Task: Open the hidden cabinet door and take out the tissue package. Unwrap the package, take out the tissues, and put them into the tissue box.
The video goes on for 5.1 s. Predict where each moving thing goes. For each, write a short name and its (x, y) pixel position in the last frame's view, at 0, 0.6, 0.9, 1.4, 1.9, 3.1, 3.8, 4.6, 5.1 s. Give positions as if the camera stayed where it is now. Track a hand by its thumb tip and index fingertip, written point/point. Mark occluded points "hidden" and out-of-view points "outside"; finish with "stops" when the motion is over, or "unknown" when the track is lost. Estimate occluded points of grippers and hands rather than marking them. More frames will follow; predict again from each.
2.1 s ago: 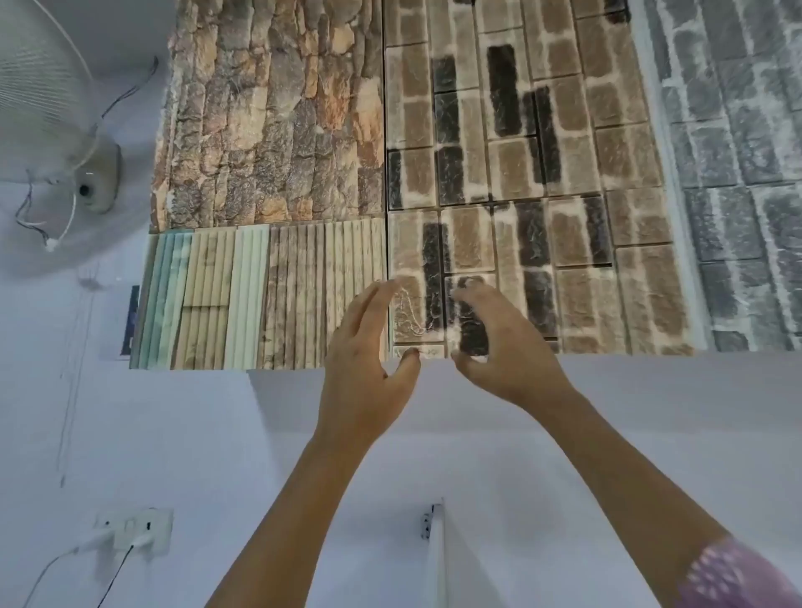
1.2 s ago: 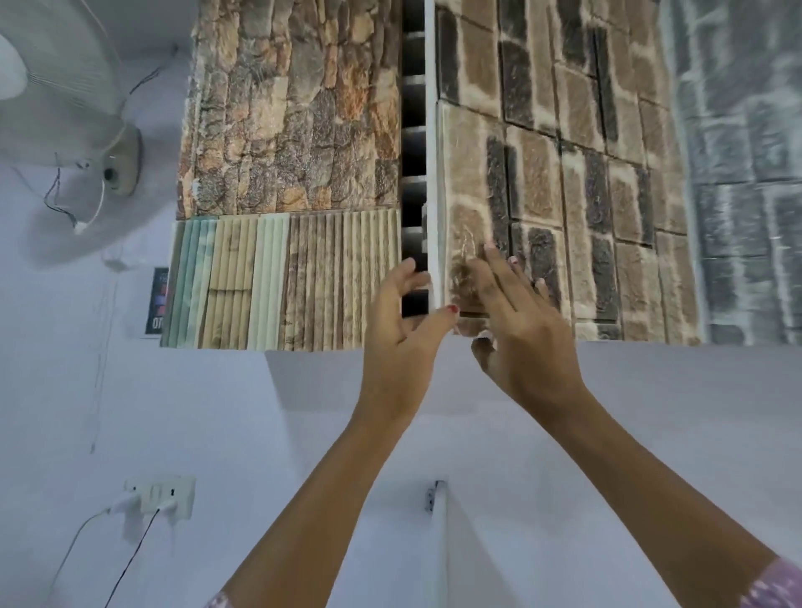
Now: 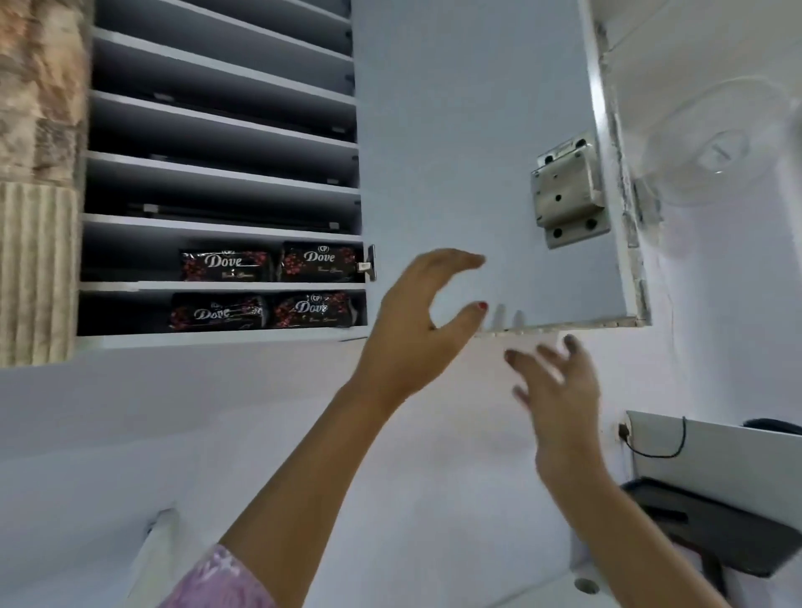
black and clear Dove tissue wrapper: (218, 312) (218, 312) (208, 315) (200, 315) (202, 366) outside outside outside outside
left hand: (480, 300)/(484, 258) (156, 335)/(158, 296) (128, 343)/(130, 310) (139, 346)/(120, 342) (181, 369)/(183, 375) outside outside outside outside
right hand: (504, 348)/(545, 320) (256, 315)/(264, 312) (240, 303)/(258, 316) (196, 327)/(243, 272) (255, 398)/(243, 350) outside outside outside outside

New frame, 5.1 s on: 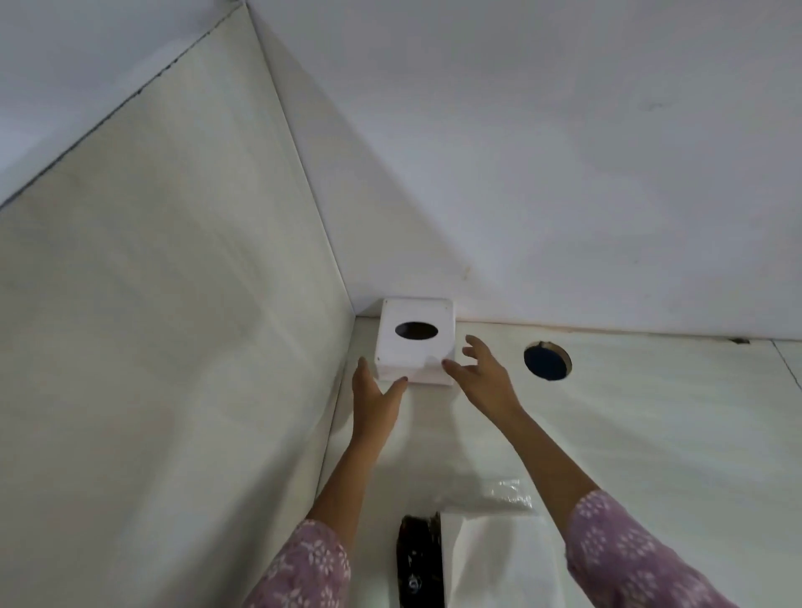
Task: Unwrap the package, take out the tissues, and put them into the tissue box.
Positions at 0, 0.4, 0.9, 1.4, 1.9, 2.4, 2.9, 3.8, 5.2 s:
stack of white tissues: (499, 562) (499, 562) (499, 562) (499, 562) (499, 562) (499, 562) (498, 570) outside (664, 594)
white tissue box with oval slot: (416, 340) (438, 362) outside outside outside outside outside stops
gray square tissue box lid: hidden hidden outside outside outside (379, 592) outside stops
left hand: (404, 376)/(365, 356) (415, 398)/(395, 368) outside/(487, 545) outside outside (346, 557)/(339, 563) (490, 592)/(457, 549) (503, 580)/(510, 558) outside/(676, 607)
right hand: (445, 358)/(464, 335) (438, 372)/(446, 358) outside unknown

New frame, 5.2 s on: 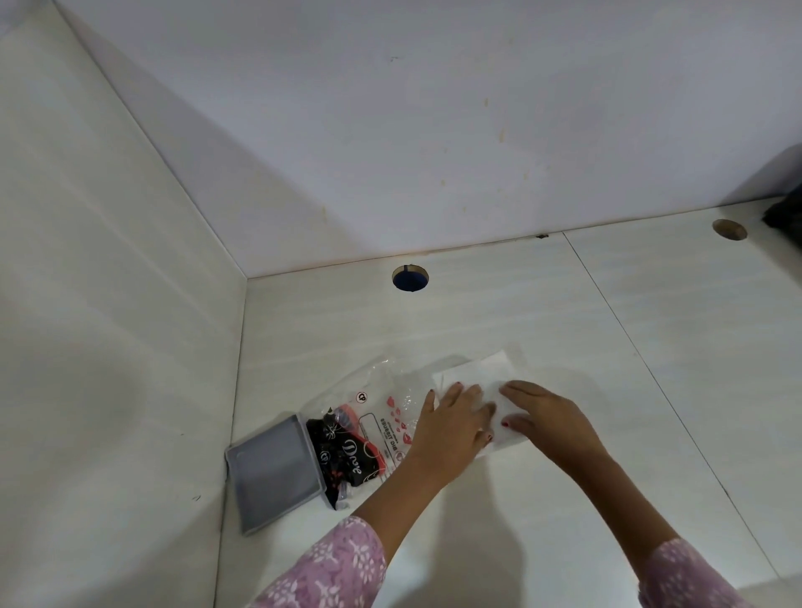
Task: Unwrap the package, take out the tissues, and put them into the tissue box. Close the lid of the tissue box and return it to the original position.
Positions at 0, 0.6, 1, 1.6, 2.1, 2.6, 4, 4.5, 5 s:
stack of white tissues: (480, 391) (482, 405) (480, 398) (462, 408) (462, 408) hidden hidden hidden hidden
white tissue box with oval slot: (484, 407) (484, 407) (484, 407) (463, 425) (394, 495) (394, 495) (453, 412) stops
gray square tissue box lid: (273, 473) (273, 473) (273, 473) (264, 476) (266, 456) (399, 419) (454, 406) stops
left hand: (488, 427)/(492, 399) (473, 440)/(462, 390) (465, 415)/(458, 399) (297, 459)/(276, 442) (223, 458)/(219, 438) (359, 415)/(378, 400) (438, 418)/(428, 402) (434, 418)/(430, 408) (424, 420)/(425, 400)
right hand: (505, 414)/(499, 384) (494, 427)/(486, 372) (490, 429)/(482, 375) (494, 409)/(499, 392) (425, 420)/(418, 401) (411, 430)/(421, 383) (466, 387)/(484, 381) (465, 380)/(486, 388) (466, 384)/(477, 383)

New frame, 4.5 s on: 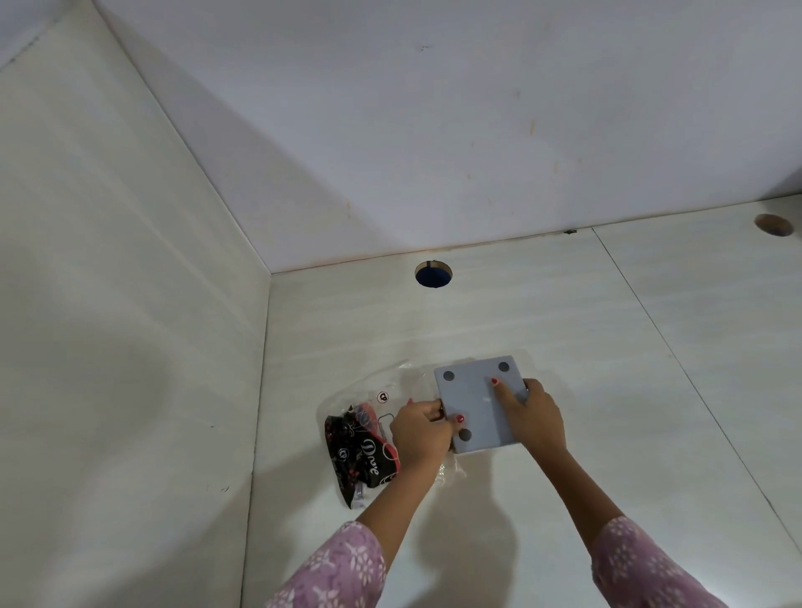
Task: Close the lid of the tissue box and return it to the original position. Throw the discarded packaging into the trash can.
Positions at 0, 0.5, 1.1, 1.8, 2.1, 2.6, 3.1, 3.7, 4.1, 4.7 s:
black and clear Dove tissue wrapper: (371, 444) (371, 444) (371, 444) (371, 444) (371, 444) (371, 444) (393, 471) outside outside outside
white tissue box with oval slot: (482, 411) (482, 415) (452, 396) (350, 301) (341, 270) (346, 274) (346, 274) (346, 274) (346, 274) hidden
gray square tissue box lid: (481, 404) (483, 407) (420, 410) hidden hidden hidden hidden hidden hidden hidden
left hand: (459, 417)/(455, 407) (450, 418)/(450, 398) (426, 346)/(467, 344) (351, 342)/(339, 316) (329, 305)/(321, 281) (326, 316)/(298, 300) (381, 486)/(393, 469) outside outside outside
right hand: (492, 379)/(512, 388) (492, 384)/(503, 383) (509, 331)/(483, 317) (359, 284)/(372, 304) (334, 286)/(357, 262) (352, 319)/(376, 263) (398, 474)/(409, 409) outside outside outside

